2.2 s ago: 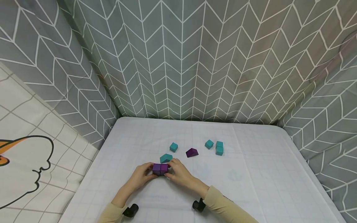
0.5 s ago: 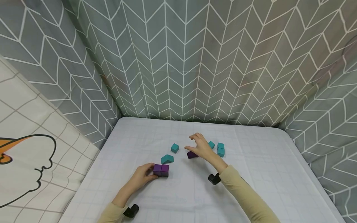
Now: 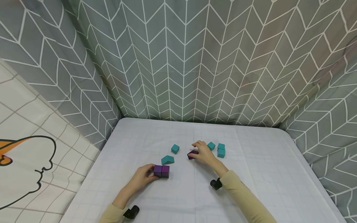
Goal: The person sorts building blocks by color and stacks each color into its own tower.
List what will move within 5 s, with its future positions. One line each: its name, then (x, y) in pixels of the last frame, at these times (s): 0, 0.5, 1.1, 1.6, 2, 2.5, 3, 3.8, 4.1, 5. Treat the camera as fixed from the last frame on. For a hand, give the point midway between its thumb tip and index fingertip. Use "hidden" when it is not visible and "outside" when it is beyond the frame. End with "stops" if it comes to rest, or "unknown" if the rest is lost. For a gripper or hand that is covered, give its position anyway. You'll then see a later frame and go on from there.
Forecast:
purple triangular block: (192, 155) (194, 155) (194, 155) (194, 155) (195, 152) (196, 136) (189, 135) (163, 162) (162, 167) (161, 168)
right hand: (190, 151) (192, 156) (193, 157) (193, 157) (195, 155) (196, 139) (188, 137) (162, 165) (160, 170) (160, 170)

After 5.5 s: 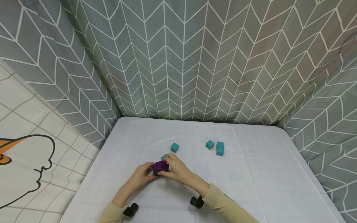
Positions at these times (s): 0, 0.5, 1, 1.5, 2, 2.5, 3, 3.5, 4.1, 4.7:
teal cube: (175, 147) (175, 147) (175, 147) (175, 147) (175, 146) (175, 145) (173, 135) (177, 117) (193, 134) (199, 170)
left hand: (156, 174) (143, 154) (155, 142) (162, 145) (173, 147) (173, 148) (171, 137) (175, 118) (190, 135) (198, 172)
right hand: (158, 170) (165, 148) (162, 158) (162, 158) (173, 149) (173, 149) (171, 138) (175, 121) (191, 137) (197, 174)

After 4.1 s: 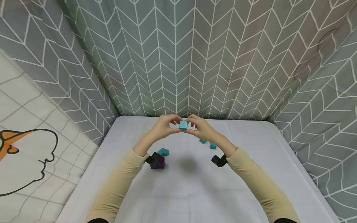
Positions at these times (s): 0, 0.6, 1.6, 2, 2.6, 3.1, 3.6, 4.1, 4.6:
teal cube: (184, 125) (192, 160) (190, 164) stops
left hand: (182, 127) (190, 163) (189, 168) stops
right hand: (183, 129) (190, 164) (189, 169) (188, 168) (200, 126) (205, 131) (201, 140) stops

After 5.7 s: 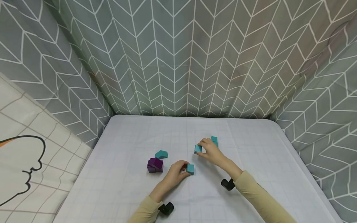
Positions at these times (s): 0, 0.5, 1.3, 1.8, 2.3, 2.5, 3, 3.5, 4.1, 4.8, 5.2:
teal cube: (198, 149) (197, 167) stops
teal cube: (213, 146) (213, 146) (213, 146) (213, 146) (213, 146) (213, 146) (213, 146) (214, 145) (215, 145) (221, 138) (217, 128)
right hand: (196, 151) (195, 170) (195, 171) (195, 165) (202, 136) (207, 128) (212, 137) (214, 149) (216, 150) (221, 141) (217, 131)

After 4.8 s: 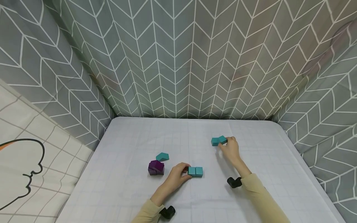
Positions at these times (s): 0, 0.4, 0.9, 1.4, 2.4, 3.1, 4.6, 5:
teal cube: (192, 171) (192, 171) (191, 172) hidden hidden hidden (191, 178) (191, 178)
teal cube: (222, 140) (218, 129) (198, 152) (192, 171) stops
right hand: (222, 143) (218, 133) (197, 155) (191, 175) (192, 177) (192, 177) (214, 140) (213, 144)

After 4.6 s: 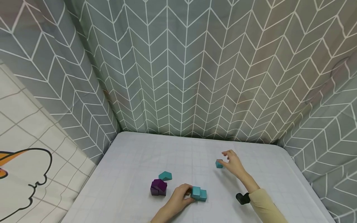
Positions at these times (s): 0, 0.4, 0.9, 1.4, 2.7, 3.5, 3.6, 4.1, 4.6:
teal cube: (219, 164) (220, 163) (220, 163) (219, 163) (211, 180) (204, 189) stops
right hand: (219, 159) (218, 164) (220, 166) (220, 166) (211, 186) (203, 195) (203, 195) (203, 194) (202, 193)

